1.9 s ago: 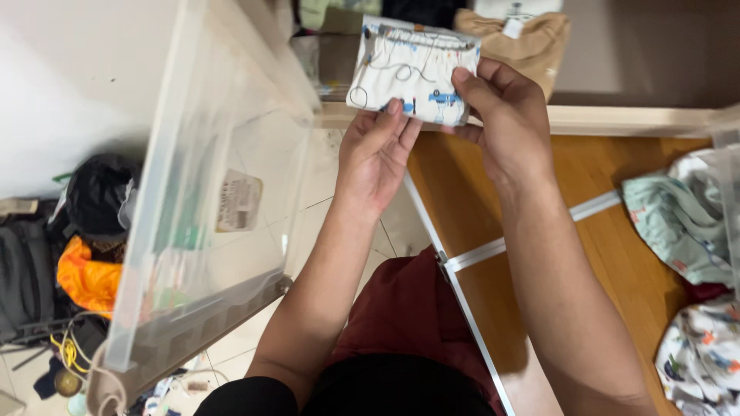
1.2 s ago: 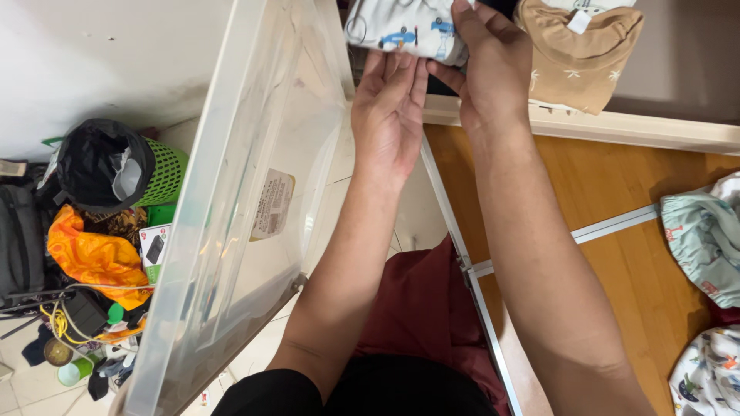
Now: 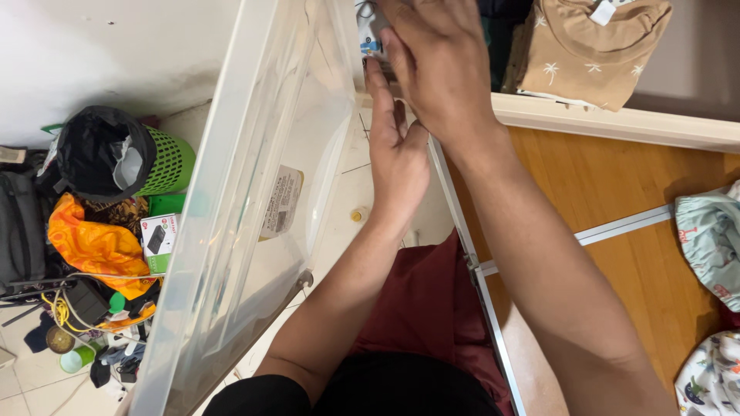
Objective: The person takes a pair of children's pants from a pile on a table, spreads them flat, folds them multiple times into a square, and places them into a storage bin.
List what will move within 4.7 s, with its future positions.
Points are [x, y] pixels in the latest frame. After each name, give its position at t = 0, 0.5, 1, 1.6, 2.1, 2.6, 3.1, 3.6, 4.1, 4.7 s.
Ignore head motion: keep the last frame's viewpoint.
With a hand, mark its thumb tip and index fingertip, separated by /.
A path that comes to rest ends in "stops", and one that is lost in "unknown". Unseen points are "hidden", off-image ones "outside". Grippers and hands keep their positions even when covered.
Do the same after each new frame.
folded white pants with blue vehicle print: [372, 32] [367, 46] [363, 25] [359, 0] [386, 7] stops
left hand: [421, 123]/[371, 60] [429, 105]/[390, 33] [454, 25]/outside [458, 26]/outside [487, 25]/outside [672, 180]/[683, 117] outside [642, 383]/[679, 379] [635, 386]/[658, 375] [712, 274]/outside
right hand: [388, 34]/outside [380, 51]/outside [388, 69]/[394, 10] [394, 55]/outside [437, 54]/outside [628, 172]/[694, 129] [739, 368]/outside [651, 405]/[707, 413] [648, 402]/[685, 399] outside

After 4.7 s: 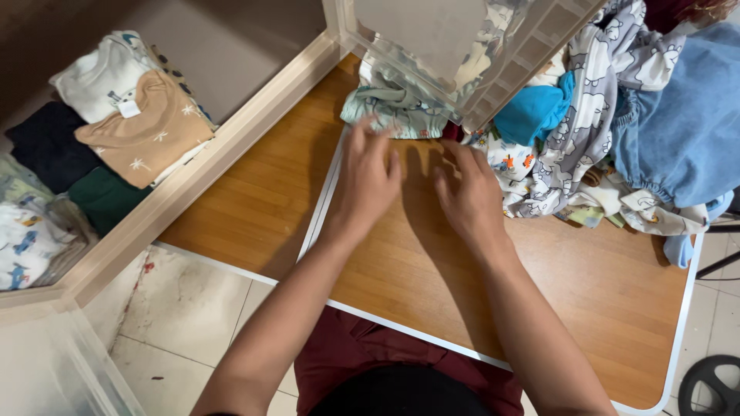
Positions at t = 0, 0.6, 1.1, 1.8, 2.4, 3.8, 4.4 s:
mint green printed children's pants: [395, 109] [409, 125] [421, 141] [419, 173] [421, 191] [437, 182] [439, 254]
left hand: [394, 153]/[395, 129] [380, 116]/[379, 117] [411, 146]/[407, 151] [442, 98]/[424, 96] [403, 127]/[407, 101] [360, 233]/[354, 209] [345, 227]/[330, 224]
right hand: [440, 172]/[446, 141] [426, 143]/[433, 142] [421, 145]/[439, 128] [414, 194]/[413, 172] [434, 230]/[428, 220] [501, 249]/[524, 241] [528, 311]/[554, 307]

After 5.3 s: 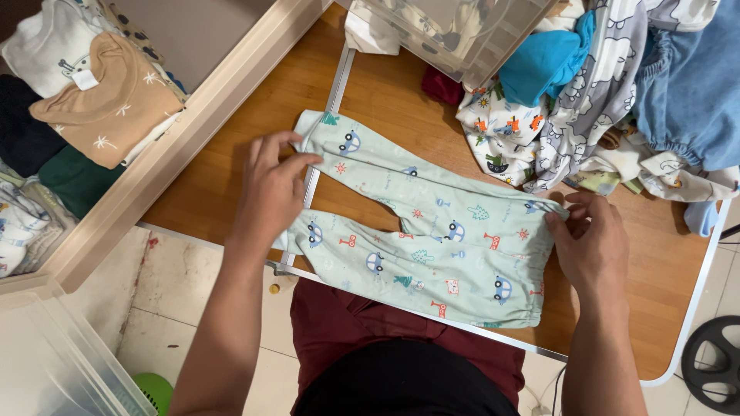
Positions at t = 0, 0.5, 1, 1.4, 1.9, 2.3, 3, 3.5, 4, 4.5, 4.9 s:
mint green printed children's pants: [434, 231] [434, 228] [436, 224] [436, 227] [437, 221] [460, 175] [463, 171] [456, 206] [466, 212] [457, 225] [453, 225]
left hand: [297, 179]/[320, 166] [355, 134]/[355, 120] [318, 265]/[314, 245] [301, 262]/[307, 247] [289, 233]/[300, 225] [353, 95]/[342, 47] [346, 171]/[343, 171] [342, 196]/[335, 187] [433, 213]/[441, 202] [416, 210]/[417, 185] [402, 227]/[409, 200]
right hand: [550, 218]/[570, 202] [541, 198]/[552, 202] [530, 283]/[526, 268] [489, 339]/[480, 302] [535, 295]/[526, 289] [608, 185]/[594, 175] [558, 239]/[617, 189] [554, 261]/[568, 234] [539, 256]/[543, 244] [524, 265]/[535, 234] [514, 268]/[525, 231]

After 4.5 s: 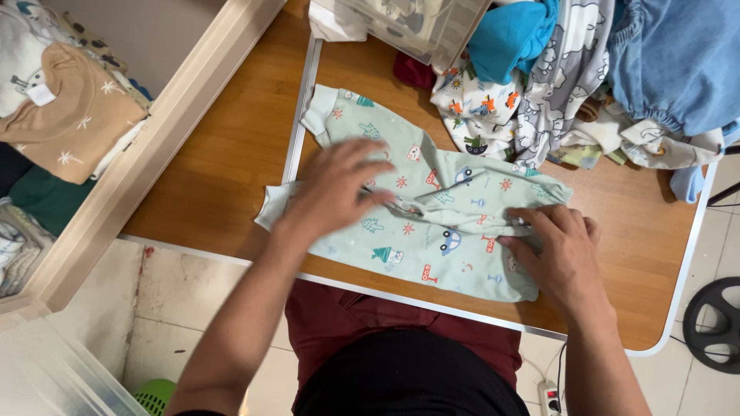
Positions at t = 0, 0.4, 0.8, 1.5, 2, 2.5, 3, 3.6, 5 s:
white garment with orange animal print: [476, 110] [476, 110] [476, 110] [476, 110] [476, 110] [476, 110] [476, 110] [475, 86] [478, 98]
left hand: [390, 199]/[389, 172] [377, 216]/[382, 188] [421, 206]/[418, 194] [411, 224]/[423, 182] [418, 223]/[425, 179] [369, 189]/[354, 147] [411, 198]/[402, 150] [524, 140]/[533, 131] [377, 203]/[378, 165]
right hand: [503, 245]/[512, 213] [492, 248]/[500, 210] [500, 221]/[505, 212] [460, 238]/[471, 196] [426, 230]/[442, 187] [459, 227]/[488, 182] [443, 207]/[465, 167] [455, 223]/[462, 194] [445, 210]/[467, 170]

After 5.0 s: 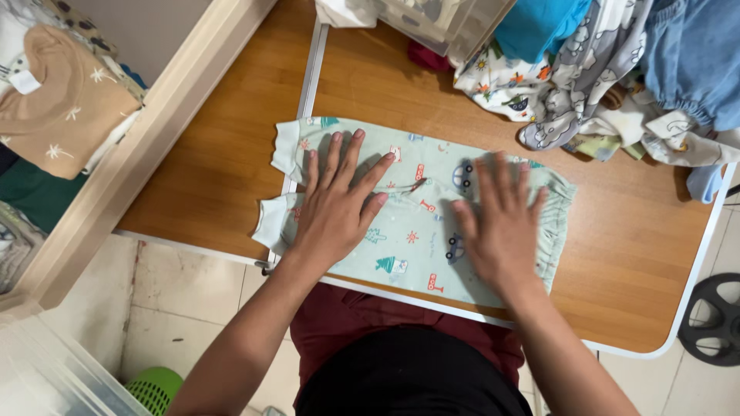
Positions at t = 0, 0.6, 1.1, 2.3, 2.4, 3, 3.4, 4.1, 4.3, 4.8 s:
mint green printed children's pants: [419, 208] [419, 208] [425, 213] [428, 166] [422, 168] [422, 168] [422, 168] [353, 144] [368, 151] [377, 147]
left hand: [383, 195]/[385, 155] [328, 192]/[320, 156] [277, 264]/[282, 242] [326, 134]/[328, 111] [389, 166]/[399, 135] [339, 137]/[328, 94] [282, 127]/[262, 88] [242, 157]/[217, 163] [240, 157]/[203, 140] [272, 165]/[266, 147]
right hand: [454, 204]/[479, 160] [474, 234]/[488, 200] [511, 325]/[514, 296] [538, 166]/[548, 157] [457, 178]/[456, 153] [408, 150]/[422, 108] [401, 152]/[418, 110] [382, 158]/[384, 113] [298, 173]/[285, 141] [287, 154]/[287, 143]

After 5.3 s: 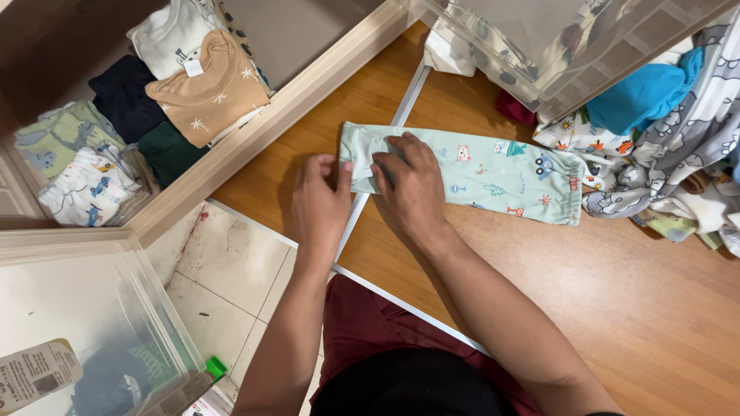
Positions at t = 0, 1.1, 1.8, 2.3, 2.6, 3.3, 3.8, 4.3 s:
mint green printed children's pants: [462, 171] [490, 177] [489, 175] [490, 174] [490, 171] [489, 164] [496, 166] [500, 164]
left hand: [348, 164]/[332, 161] [407, 190]/[408, 165] [418, 197]/[421, 181] [416, 176]/[384, 160] [421, 180]/[390, 153] [447, 193]/[460, 153] [456, 189]/[463, 140] [465, 163]/[463, 122]
right hand: [376, 169]/[379, 158] [414, 156]/[430, 122] [422, 159]/[425, 141] [422, 166]/[424, 145] [431, 153]/[425, 138] [461, 153]/[470, 123] [478, 162]/[488, 133] [456, 190]/[465, 155]

